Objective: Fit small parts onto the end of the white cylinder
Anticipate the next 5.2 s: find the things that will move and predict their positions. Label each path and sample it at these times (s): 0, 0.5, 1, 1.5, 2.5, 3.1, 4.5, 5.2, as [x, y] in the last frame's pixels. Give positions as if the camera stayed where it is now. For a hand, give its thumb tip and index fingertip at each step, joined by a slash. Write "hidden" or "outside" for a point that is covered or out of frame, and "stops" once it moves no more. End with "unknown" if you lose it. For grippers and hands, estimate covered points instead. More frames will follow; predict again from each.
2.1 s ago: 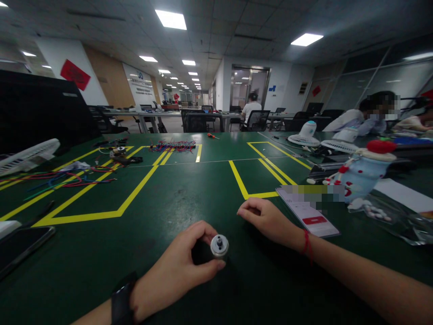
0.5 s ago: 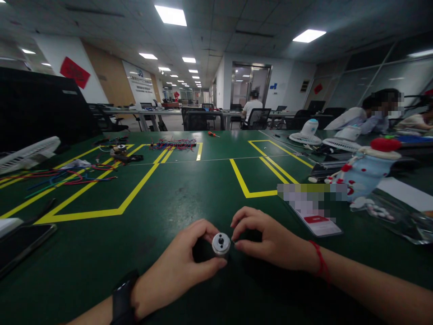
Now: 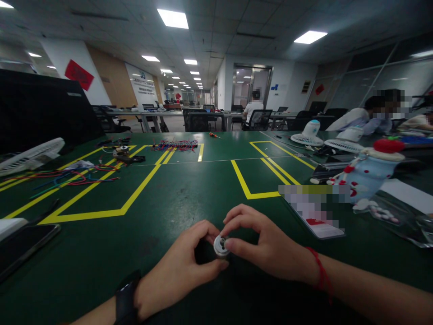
small dark metal gear: [223, 240] [223, 241] [228, 224] [242, 257] [220, 242] [223, 241] [223, 241] [230, 231]
right hand: [227, 244]/[223, 237] [258, 190]/[255, 196] [233, 229]/[230, 226] [247, 236]/[238, 231] [224, 244]/[219, 240] [254, 198]/[250, 204] [259, 193]/[256, 199] [231, 231]/[230, 234]

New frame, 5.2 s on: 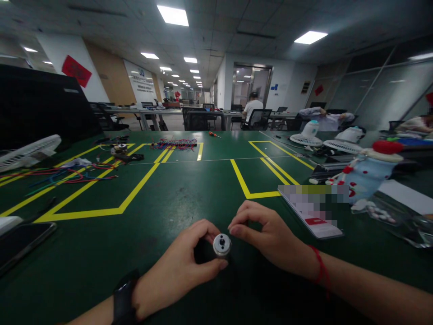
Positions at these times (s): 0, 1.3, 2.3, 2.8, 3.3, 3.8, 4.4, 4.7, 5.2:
small dark metal gear: [229, 230] [239, 254] [239, 254] [239, 254] [221, 238] [223, 241] [222, 239] [239, 253] [243, 256]
right hand: [231, 230]/[230, 233] [246, 209]/[243, 213] [253, 206]/[249, 208] [246, 264]/[240, 250] [225, 242]/[220, 238] [252, 198]/[253, 213] [226, 240]/[225, 235] [242, 256]/[239, 251] [256, 199]/[253, 203]

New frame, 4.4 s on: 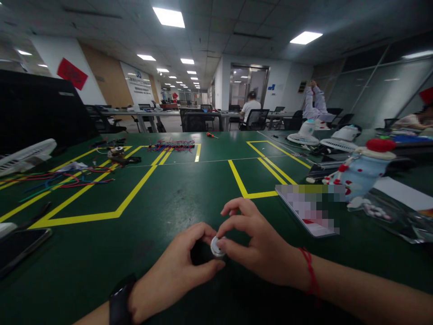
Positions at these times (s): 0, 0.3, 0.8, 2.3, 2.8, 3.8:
small dark metal gear: [219, 240] [235, 254] [240, 256] [240, 256] [222, 227] [238, 252]
right hand: [222, 241]/[221, 237] [239, 257]/[236, 252] [252, 199]/[249, 203] [246, 206]/[244, 206] [228, 231]/[223, 229] [244, 252]/[237, 238]

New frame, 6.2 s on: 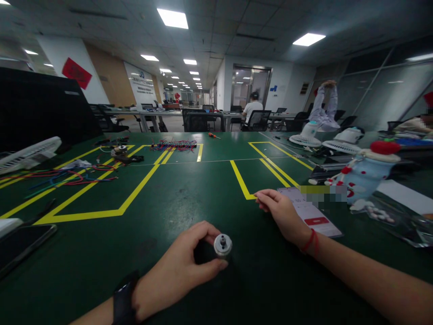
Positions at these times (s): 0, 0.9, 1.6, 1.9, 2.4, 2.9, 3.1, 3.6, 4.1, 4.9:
small dark metal gear: [223, 241] [228, 222] [244, 257] [244, 257] [223, 240] [223, 241] [223, 241] [223, 241] [230, 223] [239, 253]
right hand: [259, 192]/[254, 195] [231, 226]/[230, 226] [257, 198]/[254, 204] [248, 247]/[240, 233] [227, 244]/[222, 240] [236, 222]/[229, 213] [253, 194]/[249, 194] [246, 209]/[243, 211] [232, 227]/[232, 227] [251, 208]/[248, 210]

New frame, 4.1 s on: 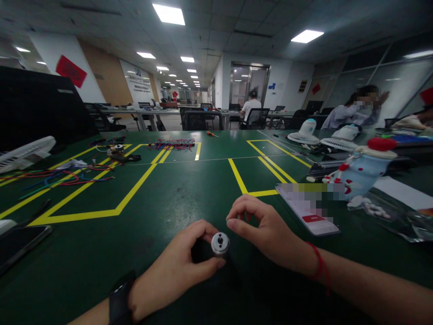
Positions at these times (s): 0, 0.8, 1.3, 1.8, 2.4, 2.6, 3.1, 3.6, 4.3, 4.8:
small dark metal gear: [227, 221] [237, 251] [231, 237] [218, 239] [220, 239] [220, 239] [220, 239] [228, 228] [240, 252] [233, 244]
right hand: [229, 225]/[229, 226] [248, 206]/[245, 209] [233, 241]/[232, 241] [220, 240]/[216, 239] [241, 210]/[237, 206] [241, 215]/[237, 213] [232, 227]/[227, 219] [231, 231]/[231, 231] [247, 212]/[247, 215] [234, 248]/[233, 246]

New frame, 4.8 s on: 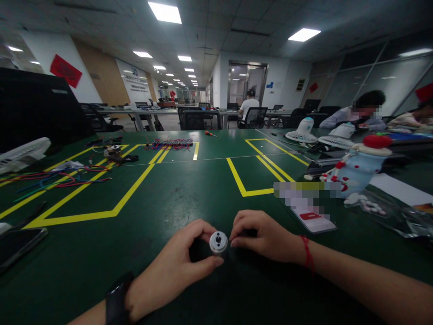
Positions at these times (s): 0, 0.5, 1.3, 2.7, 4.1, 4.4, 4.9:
small dark metal gear: [231, 243] [226, 241] [219, 238] stops
right hand: [232, 247]/[231, 245] [218, 242]/[213, 245] [242, 202]/[239, 203] [241, 241]/[238, 240] [236, 203]/[232, 202] [237, 217]/[235, 218] [224, 243]/[220, 234]

